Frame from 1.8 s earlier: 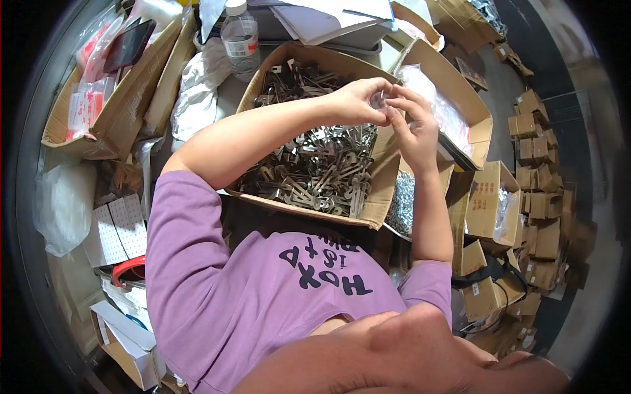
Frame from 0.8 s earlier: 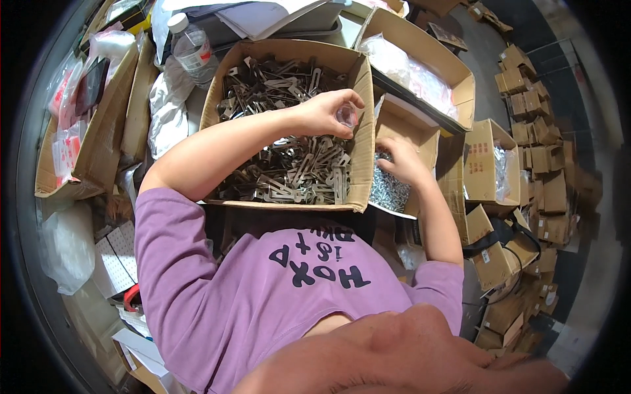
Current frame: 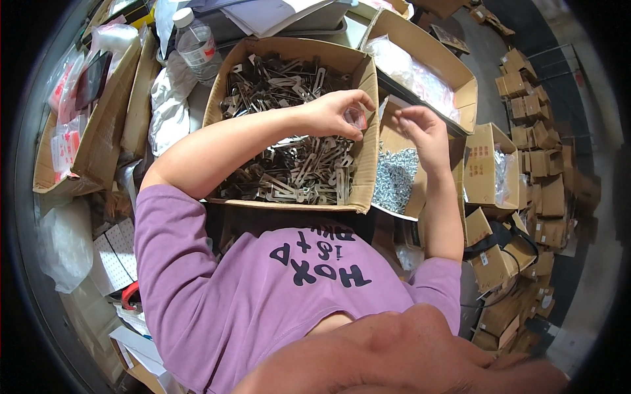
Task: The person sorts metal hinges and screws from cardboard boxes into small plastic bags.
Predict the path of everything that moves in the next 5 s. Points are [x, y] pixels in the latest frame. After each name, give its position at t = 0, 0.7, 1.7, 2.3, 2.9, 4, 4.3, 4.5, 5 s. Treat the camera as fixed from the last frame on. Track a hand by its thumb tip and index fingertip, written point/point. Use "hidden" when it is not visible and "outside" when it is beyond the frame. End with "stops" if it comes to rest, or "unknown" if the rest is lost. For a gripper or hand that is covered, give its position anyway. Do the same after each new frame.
small clear zip bag: [355, 118] [354, 100] [353, 97] [362, 108] [495, 118] hidden hidden hidden hidden
small clear zip bag: hidden hidden hidden hidden hidden [395, 84] [372, 110] [363, 108] [357, 88]
left hand: [359, 138]/[371, 113] [364, 120]/[369, 100] [362, 118]/[374, 92] [362, 100]/[359, 103] [362, 85]/[366, 81] [367, 96]/[373, 72] [368, 103]/[371, 95] [368, 101]/[364, 100] [359, 94]/[353, 88]
right hand: [403, 119]/[400, 113] [378, 60]/[369, 54] [365, 117]/[363, 109] [366, 110]/[367, 105] [518, 136]/[514, 139] [407, 90]/[406, 79] [380, 102]/[382, 92] [378, 100]/[382, 90] [372, 108]/[375, 93]

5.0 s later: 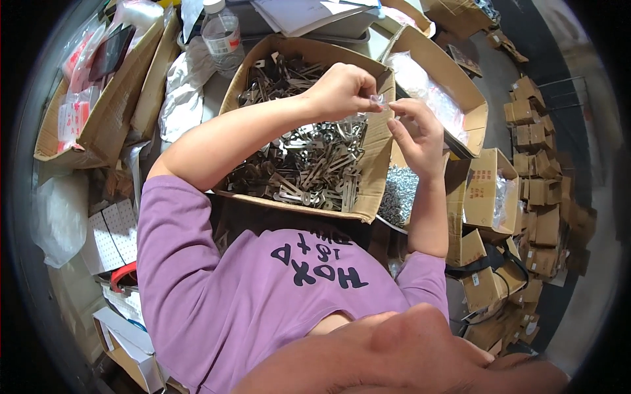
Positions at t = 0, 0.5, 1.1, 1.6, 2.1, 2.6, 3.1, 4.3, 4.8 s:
small clear zip bag: [377, 100] [366, 79] [354, 56] [355, 80] [353, 86] [351, 92] [369, 94] [368, 112] [372, 112]
slotted metal hinges: hidden hidden [343, 131] [384, 95] [373, 102] [375, 94] [390, 100] hidden hidden
left hand: [377, 106]/[372, 99] [370, 112]/[393, 86] [359, 68]/[358, 45] [375, 87]/[375, 70] [370, 93]/[367, 70] [369, 81]/[364, 68] [384, 115]/[388, 85] [376, 130]/[388, 106] [378, 132]/[390, 107]
right hand: [389, 122]/[393, 107] [364, 141]/[366, 120] [358, 145]/[351, 144] [393, 121]/[389, 113] [378, 120]/[383, 109] [375, 116]/[384, 102] [387, 117]/[393, 109] [393, 158]/[394, 151] [408, 66]/[406, 62]

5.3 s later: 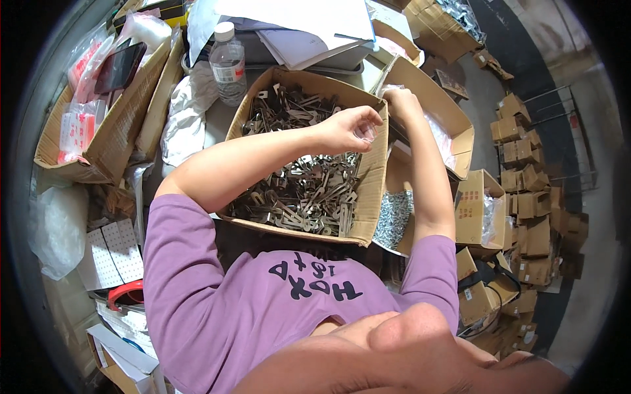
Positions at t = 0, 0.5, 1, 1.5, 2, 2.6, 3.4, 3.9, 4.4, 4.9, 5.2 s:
left hand: [369, 149]/[379, 128] [368, 145]/[377, 124] [366, 143]/[375, 122] [367, 144]/[378, 119] [371, 122]/[368, 122] [372, 111]/[370, 115] [373, 130]/[374, 125] [372, 137]/[372, 131] [369, 124]/[373, 122] [367, 116]/[369, 119] [363, 111]/[362, 115]
right hand: [388, 104]/[385, 100] [400, 97]/[398, 93] [399, 112]/[394, 107] [381, 122]/[380, 110] [380, 134]/[381, 131] [387, 135]/[386, 139] [441, 148]/[441, 146] [436, 139]/[437, 134] [367, 160]/[362, 156] [358, 166]/[357, 152] [356, 169]/[358, 150]

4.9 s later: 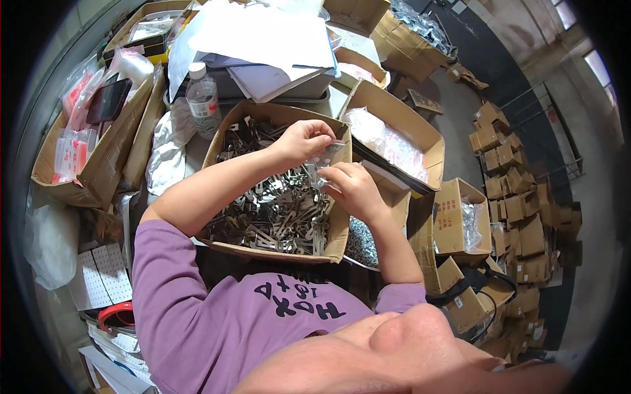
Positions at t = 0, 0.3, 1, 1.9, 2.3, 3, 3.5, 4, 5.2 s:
small clear zip bag: [323, 161] [325, 149] [333, 151] [312, 110] [318, 114] [316, 113] [327, 155] [330, 160] [332, 175]
left hand: [331, 139]/[333, 142] [327, 136]/[327, 139] [334, 158]/[330, 147] [314, 124]/[314, 103] [319, 128]/[319, 107] [317, 128]/[316, 106] [336, 169]/[344, 144] [327, 172]/[346, 145] [334, 190]/[351, 161]
right hand: [327, 188]/[323, 175] [325, 191]/[324, 173] [335, 173]/[343, 153] [305, 185]/[300, 177] [308, 179]/[304, 176] [321, 160]/[316, 156] [332, 151]/[333, 143] [358, 206]/[357, 198] [378, 195]/[380, 188]

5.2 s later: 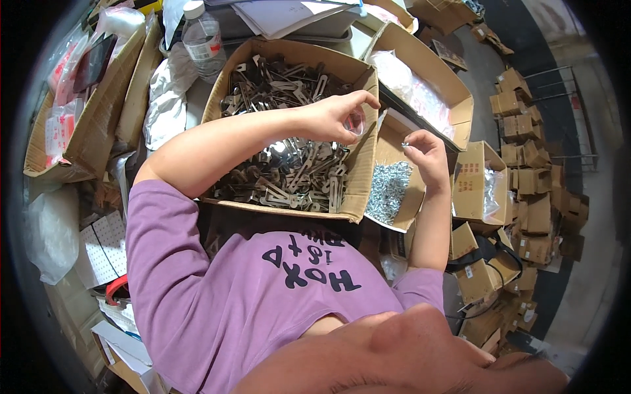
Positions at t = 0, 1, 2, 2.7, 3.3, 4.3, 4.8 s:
small clear zip bag: [354, 122] [340, 89] [353, 93] [352, 106] [501, 154] hidden hidden
small clear zip bag: hidden hidden hidden hidden hidden [383, 105] [351, 86]
left hand: [355, 139]/[376, 108] [357, 94]/[362, 65] [361, 110]/[370, 84] [361, 92]/[361, 96] [365, 97]/[370, 87] [362, 111]/[365, 104] [353, 75]/[355, 73]
right hand: [403, 148]/[405, 141] [376, 70]/[373, 67] [365, 107]/[365, 98] [368, 107]/[370, 106] [508, 143]/[506, 149] [388, 87]/[393, 81] [372, 92]/[377, 85]

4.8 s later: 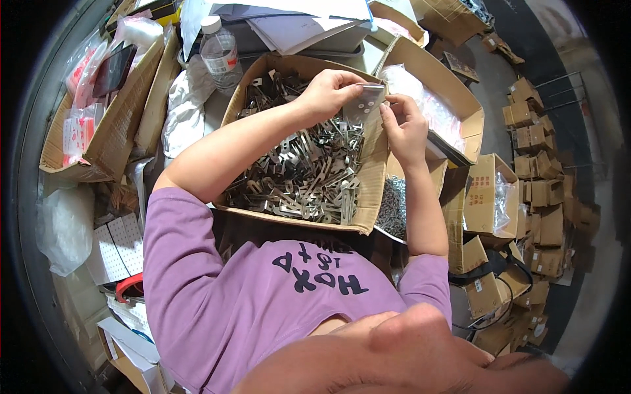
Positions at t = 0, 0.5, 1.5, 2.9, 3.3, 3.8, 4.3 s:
small clear zip bag: [363, 101] [370, 102] [350, 81] [365, 114] [362, 109] [363, 132] [364, 134]
slotted metal hinges: hidden hidden hidden [391, 133] [396, 127] [370, 128] hidden
left hand: [365, 90]/[367, 88] [367, 104]/[359, 104] [352, 92]/[349, 73] [371, 133]/[374, 112] [375, 135]/[382, 111] [369, 153]/[382, 127] [366, 151]/[386, 117]
right hand: [384, 107]/[388, 100] [386, 113]/[389, 105] [337, 166]/[324, 157] [408, 113]/[396, 118] [410, 114]/[410, 114] [376, 131]/[381, 125] [402, 153]/[399, 144]

